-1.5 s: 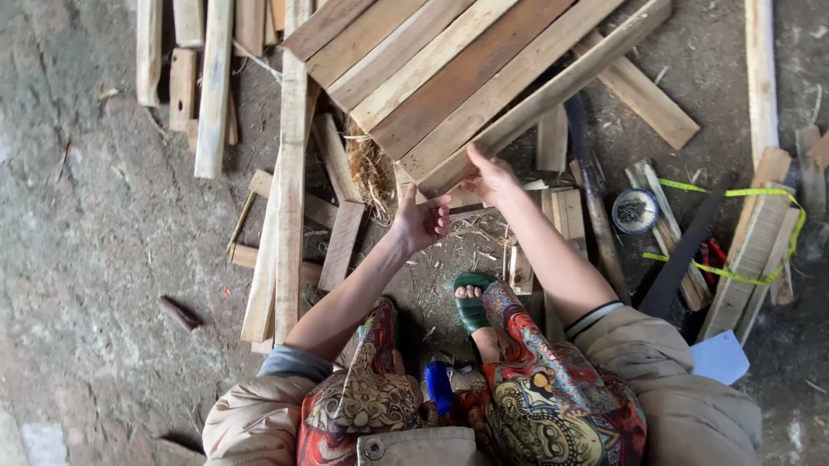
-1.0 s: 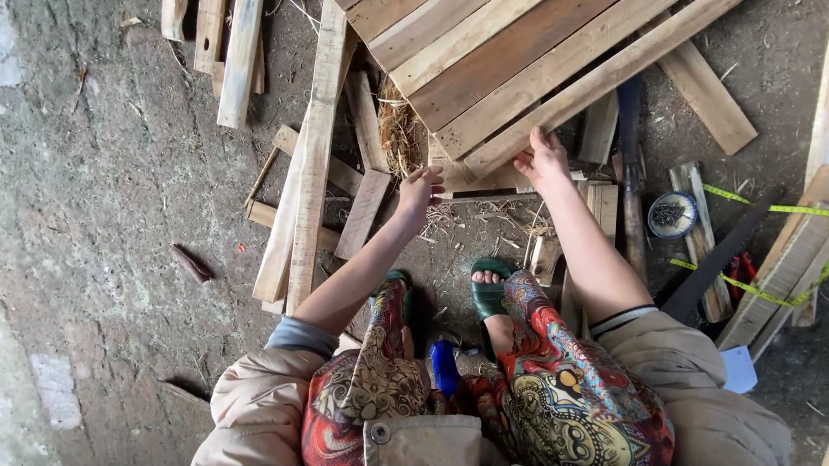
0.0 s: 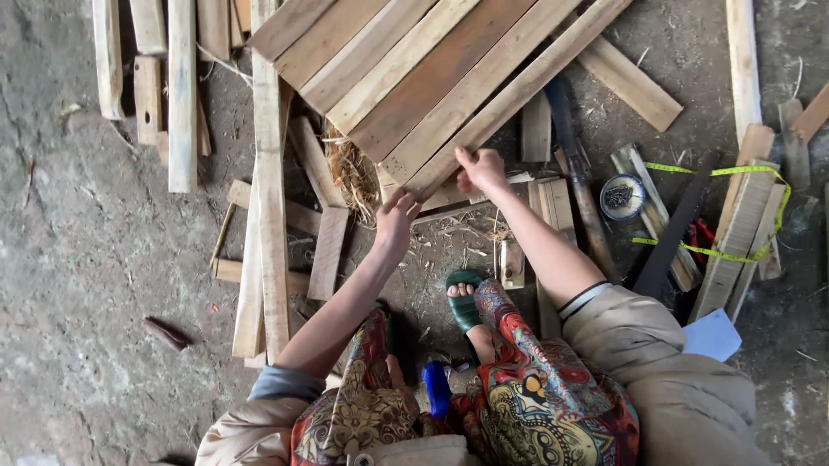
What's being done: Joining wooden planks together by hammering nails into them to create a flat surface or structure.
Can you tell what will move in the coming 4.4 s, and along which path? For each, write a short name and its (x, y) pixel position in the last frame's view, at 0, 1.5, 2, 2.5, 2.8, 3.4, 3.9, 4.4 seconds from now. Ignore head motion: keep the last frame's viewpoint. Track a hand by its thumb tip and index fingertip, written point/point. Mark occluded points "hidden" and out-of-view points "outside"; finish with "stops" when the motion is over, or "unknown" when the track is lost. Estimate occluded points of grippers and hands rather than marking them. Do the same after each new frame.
long narrow wooden plank: (525, 89) (504, 88) (501, 85) (512, 77) (517, 76) (505, 95) (504, 88) (514, 68)
claw hammer: hidden (540, 292) (540, 292) (540, 292) (540, 292) (570, 280) (559, 252) (444, 209)

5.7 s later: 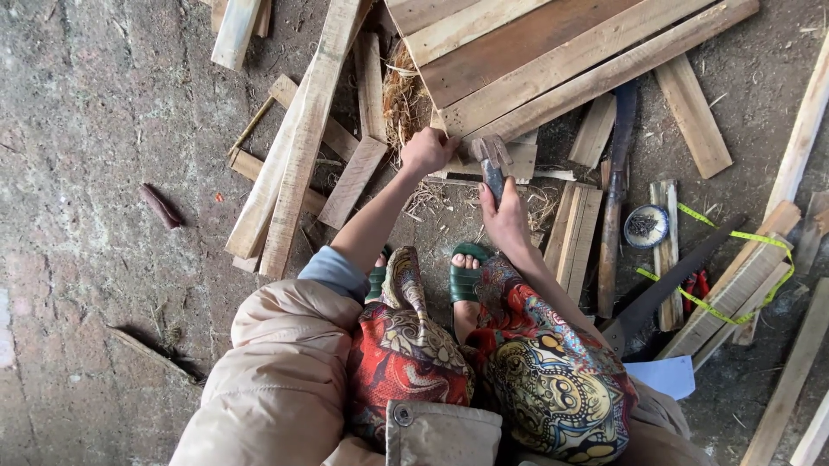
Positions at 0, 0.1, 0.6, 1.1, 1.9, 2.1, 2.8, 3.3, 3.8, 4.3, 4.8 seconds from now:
claw hammer: (494, 179) (493, 178) (498, 180) (533, 167) (502, 184) (500, 182) (507, 170) (535, 180) (535, 175) (512, 176) (492, 179)
right hand: (477, 186)/(490, 193) (477, 186)/(490, 192) (483, 186)/(490, 194) (516, 174)/(522, 167) (484, 189)/(496, 198) (483, 189)/(494, 197) (492, 175)/(499, 185) (517, 183)/(525, 197) (516, 176)/(525, 191) (500, 181)/(503, 196) (474, 184)/(485, 192)

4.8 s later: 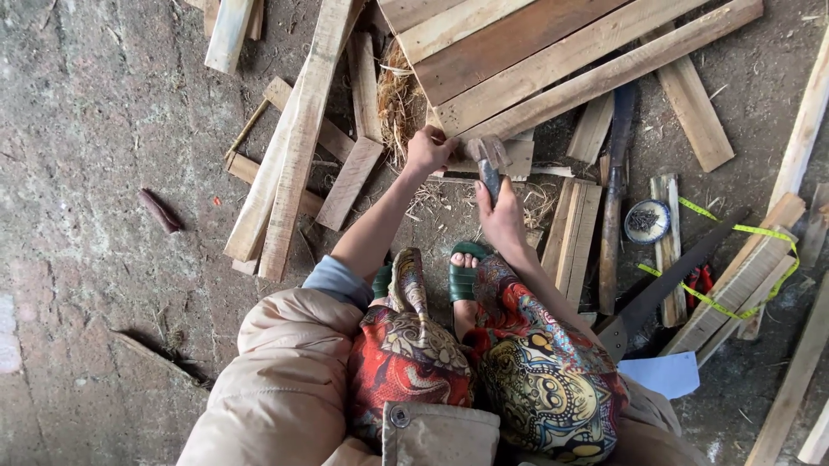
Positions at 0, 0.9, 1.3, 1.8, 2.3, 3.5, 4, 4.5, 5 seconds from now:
claw hammer: (490, 179) (516, 169) (513, 179) (525, 173) (525, 173) (526, 176) (500, 184) (488, 188) (493, 182)
left hand: (455, 141)/(444, 140) (450, 141)/(434, 141) (456, 144)/(448, 152) (455, 146)/(451, 153) (456, 147)/(451, 151) (457, 145)/(451, 158) stops
right hand: (472, 184)/(484, 192) (493, 177)/(502, 187) (494, 187)/(507, 196) (510, 176)/(519, 191) (507, 179)/(519, 190) (512, 183)/(525, 192) (489, 190)/(496, 203) (475, 196)/(483, 205) (474, 188)/(490, 196)

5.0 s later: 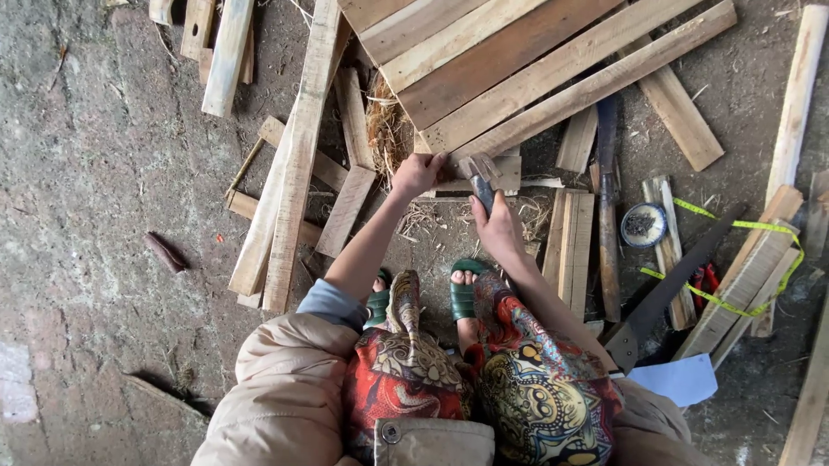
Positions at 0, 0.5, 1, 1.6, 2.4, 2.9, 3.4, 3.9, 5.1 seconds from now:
long narrow wooden plank: (593, 88) (594, 88) (587, 87) (577, 83) (583, 91) (581, 90) (586, 89) (584, 86) (582, 102)
claw hammer: (483, 192) (483, 194) (479, 193) (480, 181) (519, 199) (518, 173) (521, 171) (561, 203) hidden
right hand: (465, 199)/(481, 205) (464, 202)/(480, 208) (461, 199)/(478, 205) (459, 184)/(465, 158) (509, 203)/(516, 218) (502, 179)/(515, 190) (506, 180)/(519, 190) (555, 218)/(566, 208) (520, 140)/(524, 141)

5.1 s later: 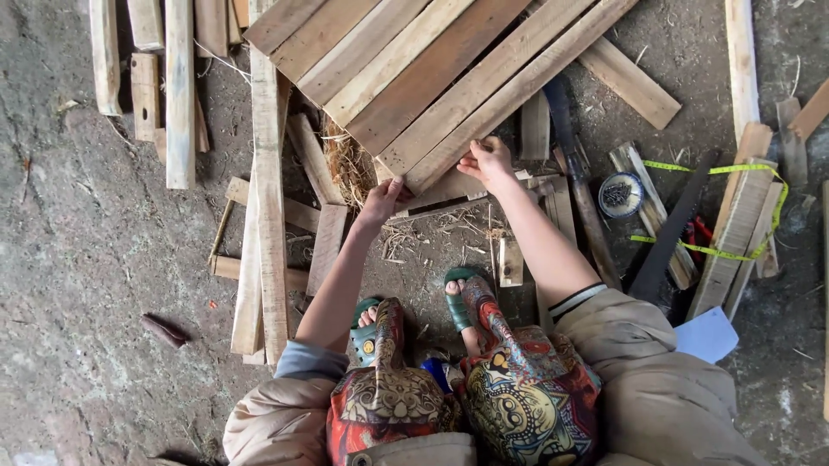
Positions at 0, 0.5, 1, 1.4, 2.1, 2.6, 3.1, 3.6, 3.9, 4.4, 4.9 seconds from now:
long narrow wooden plank: (523, 88) (528, 91) (531, 83) (527, 73) (520, 70) (524, 71) (522, 74) (529, 74) (523, 77) (526, 69) (526, 69)
left hand: (401, 172)/(411, 189) (403, 181)/(413, 200) (400, 180)/(412, 201) (398, 181)/(410, 203) (401, 183)/(414, 202) (401, 182)/(413, 202) (401, 181)/(414, 202) (369, 157)/(364, 165) (379, 126)/(365, 84) (390, 122)/(368, 78) (393, 128)/(369, 80)
right hand: (476, 139)/(481, 139) (467, 147)/(493, 136) (507, 109)/(527, 110) (508, 83)/(509, 90) (497, 86)/(506, 86) (491, 82)/(495, 95) (488, 96)/(500, 106) (485, 78)/(502, 96) (481, 76)/(493, 96) (532, 76)/(501, 73) (534, 83)/(494, 76)

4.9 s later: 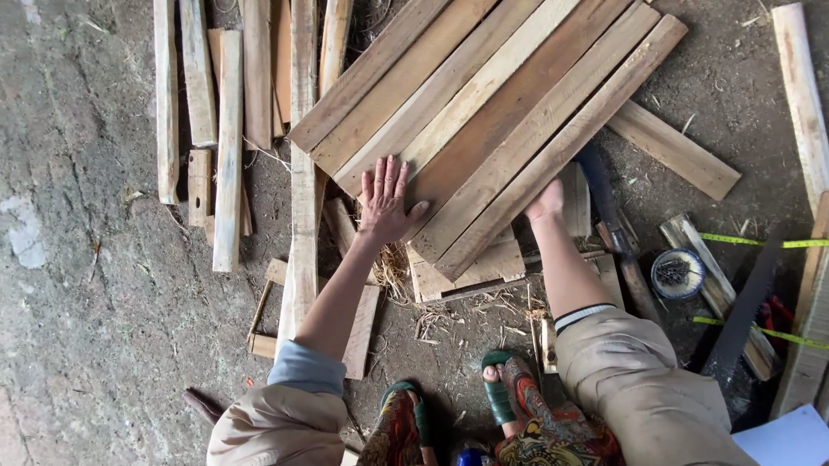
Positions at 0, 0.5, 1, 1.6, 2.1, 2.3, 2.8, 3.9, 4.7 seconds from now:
long narrow wooden plank: (562, 146) (564, 146) (564, 150) (544, 156) (535, 160) (539, 162) (529, 164) (550, 190) (550, 190)
small blue stool: (473, 458) (473, 458) (473, 458) (473, 458) (473, 458) (473, 458) (473, 458) outside (476, 433)
left hand: (428, 204)/(405, 161) (429, 204)/(406, 161) (429, 207)/(408, 164) (397, 213)/(397, 209) (443, 251)/(439, 249) (447, 252)/(441, 252) (430, 236)/(416, 233) (321, 300)/(316, 292) (318, 293)/(316, 283)
right hand: (571, 157)/(529, 150) (566, 155)/(528, 149) (567, 159)/(532, 153) (530, 199)/(545, 183) (466, 254)/(461, 228) (465, 255)/(461, 231) (483, 254)/(455, 223) (599, 353)/(596, 356) (578, 348)/(575, 345)

